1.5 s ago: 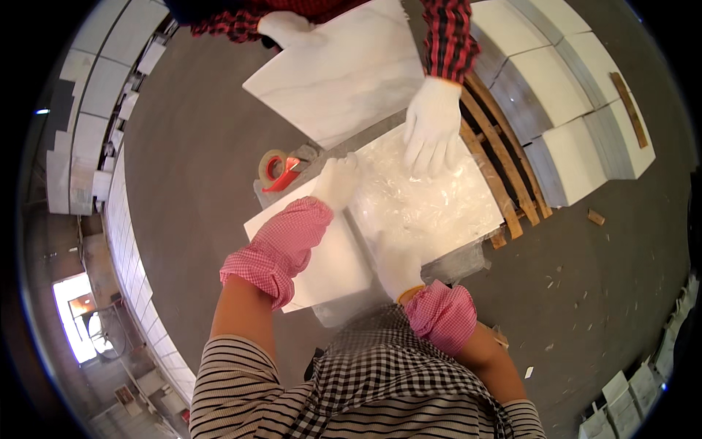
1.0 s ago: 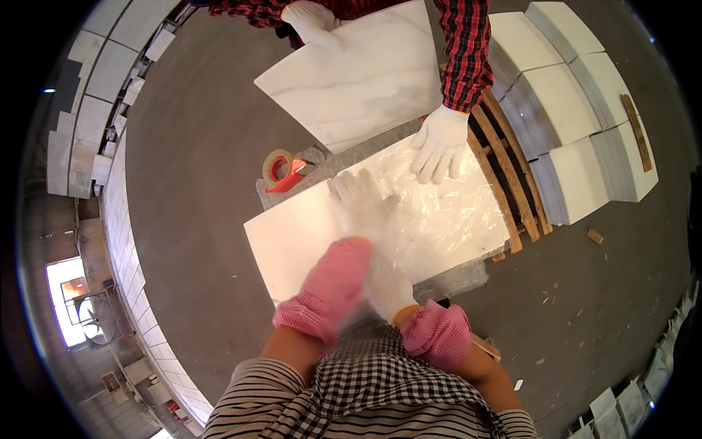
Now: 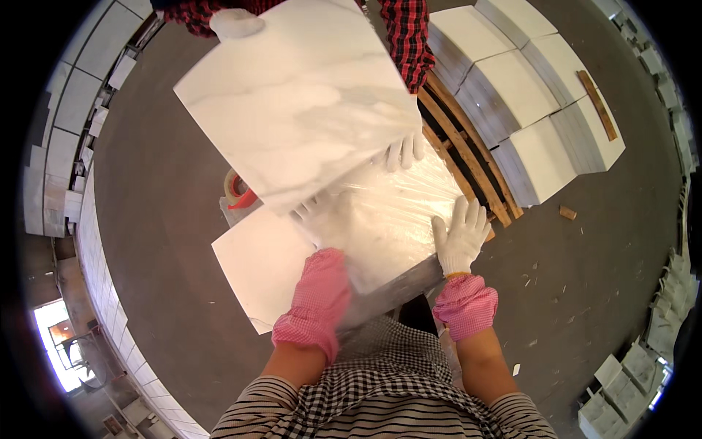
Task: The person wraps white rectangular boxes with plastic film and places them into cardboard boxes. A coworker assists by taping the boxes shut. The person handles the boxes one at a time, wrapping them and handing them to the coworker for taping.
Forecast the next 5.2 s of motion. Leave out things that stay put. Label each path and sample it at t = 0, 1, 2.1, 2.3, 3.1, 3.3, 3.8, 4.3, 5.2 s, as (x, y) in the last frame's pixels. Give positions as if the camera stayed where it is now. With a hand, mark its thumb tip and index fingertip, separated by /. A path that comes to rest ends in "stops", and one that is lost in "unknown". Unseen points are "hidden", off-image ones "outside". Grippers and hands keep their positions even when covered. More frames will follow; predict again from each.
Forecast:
clear plastic film sheet: hidden hidden hidden outside outside outside outside (532, 318) (406, 187)
left hand: (342, 196)/(312, 183) (269, 211)/(257, 198) (437, 389)/(457, 384) (453, 406)/(473, 402) outside outside (511, 408)/(514, 401) (532, 219)/(532, 214) (350, 160)/(351, 159)
right hand: (436, 219)/(462, 197) (462, 329)/(477, 315) outside outside outside outside outside (603, 306)/(604, 306) (423, 238)/(423, 234)

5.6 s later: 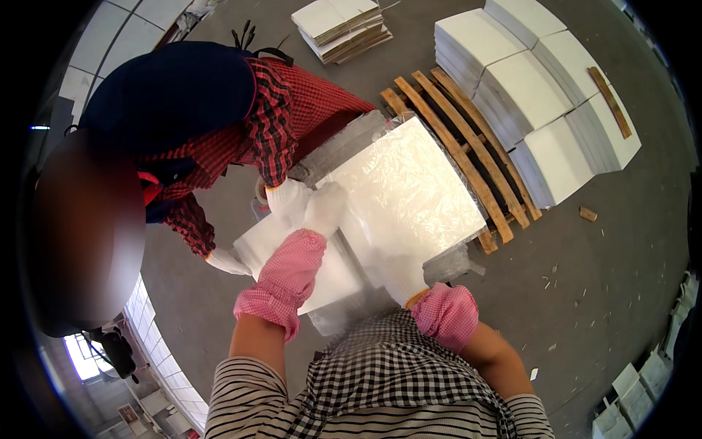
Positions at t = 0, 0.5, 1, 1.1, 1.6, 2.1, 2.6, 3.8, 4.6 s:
clear plastic film sheet: (404, 198) (396, 208) (383, 218) (386, 212) stops
left hand: (341, 199)/(341, 197) (367, 203)/(338, 186) (354, 210)/(329, 197) (357, 207)/(330, 196) (358, 202)/(330, 192) (360, 202)/(331, 192) (360, 199)/(331, 190) (371, 223)/(339, 201) (347, 221)/(333, 195)
right hand: (377, 267)/(380, 261) (364, 279)/(365, 265) (365, 202)/(358, 187) (380, 166)/(380, 148) (393, 171)/(391, 161) (398, 162)/(398, 159) (428, 126)/(427, 119) (450, 209)/(456, 192) (387, 305)/(384, 287)

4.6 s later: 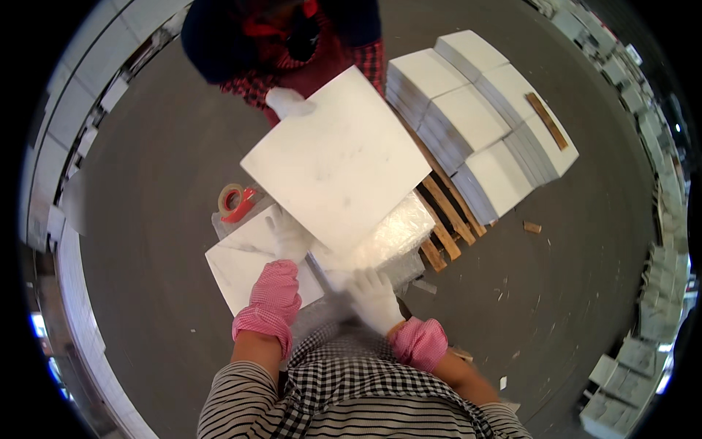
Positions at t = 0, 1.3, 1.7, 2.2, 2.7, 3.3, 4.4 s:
clear plastic film sheet: hidden hidden hidden outside outside outside (524, 292)
left hand: (309, 225)/(296, 201) (428, 373)/(433, 369) (426, 402)/(435, 401) (458, 430)/(469, 429) outside outside (452, 280)/(449, 280)
right hand: (355, 303)/(351, 283) outside outside outside outside outside (571, 347)/(574, 333)

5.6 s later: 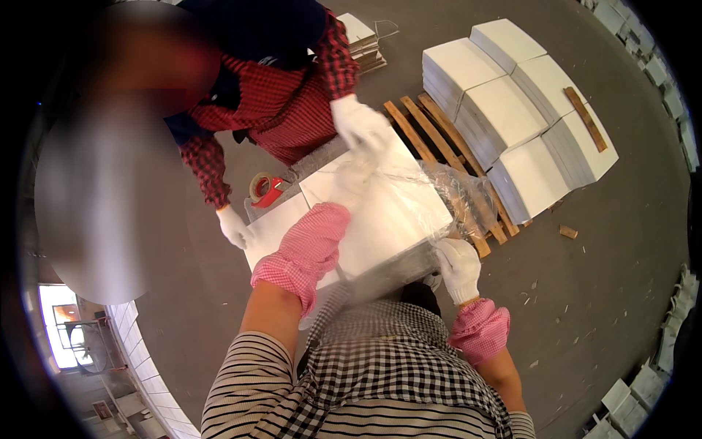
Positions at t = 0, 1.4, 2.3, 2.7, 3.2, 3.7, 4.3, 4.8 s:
clear plastic film sheet: (428, 203) (371, 200) (378, 197) (370, 201) (372, 200) (380, 212) stops
left hand: (372, 168)/(377, 168) (322, 187)/(318, 186) (347, 187)/(324, 181) (343, 185)/(328, 173) (344, 182)/(321, 173) (344, 182)/(319, 175) (344, 191)/(319, 180) (342, 202)/(320, 186)
right hand: (439, 249)/(438, 243) (367, 262)/(366, 258) (360, 233)/(362, 218) (379, 157)/(385, 137) (401, 137)/(413, 116) (405, 224)/(414, 196) (417, 223)/(431, 196) (425, 224)/(443, 198)

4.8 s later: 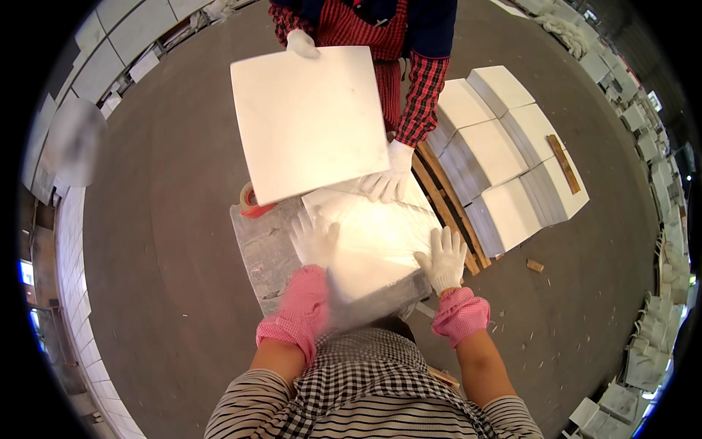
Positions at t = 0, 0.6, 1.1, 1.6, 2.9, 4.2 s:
stack of white marble tiles: (370, 234) (370, 234) (370, 234) (370, 234) (378, 218) (358, 228)
left hand: (335, 226)/(314, 207) (329, 247)/(308, 203) (328, 253)/(309, 204) (320, 250)/(309, 210) (403, 267)/(385, 247) (365, 285)/(352, 251)
right hand: (419, 254)/(438, 229) (419, 265)/(447, 241) (365, 293)/(357, 280) (369, 317)/(363, 312) (453, 222)/(445, 230) (409, 212)/(411, 205)

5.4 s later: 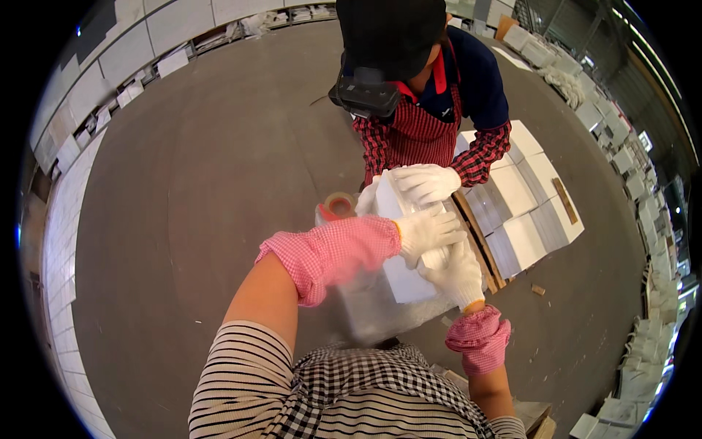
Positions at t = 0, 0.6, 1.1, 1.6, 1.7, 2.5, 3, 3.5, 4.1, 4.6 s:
stack of white marble tiles: (411, 236) (421, 250) (421, 235) stops
left hand: (421, 259)/(452, 238) (425, 258)/(463, 236) (420, 261)/(463, 236) (430, 258)/(462, 236) (430, 259)/(461, 237) (452, 243)/(452, 230) (456, 239)/(456, 229) stops
right hand: (425, 266)/(455, 233) (466, 274)/(448, 254) (466, 275)/(449, 259) (432, 279)/(467, 252) (430, 281)/(465, 252) stops

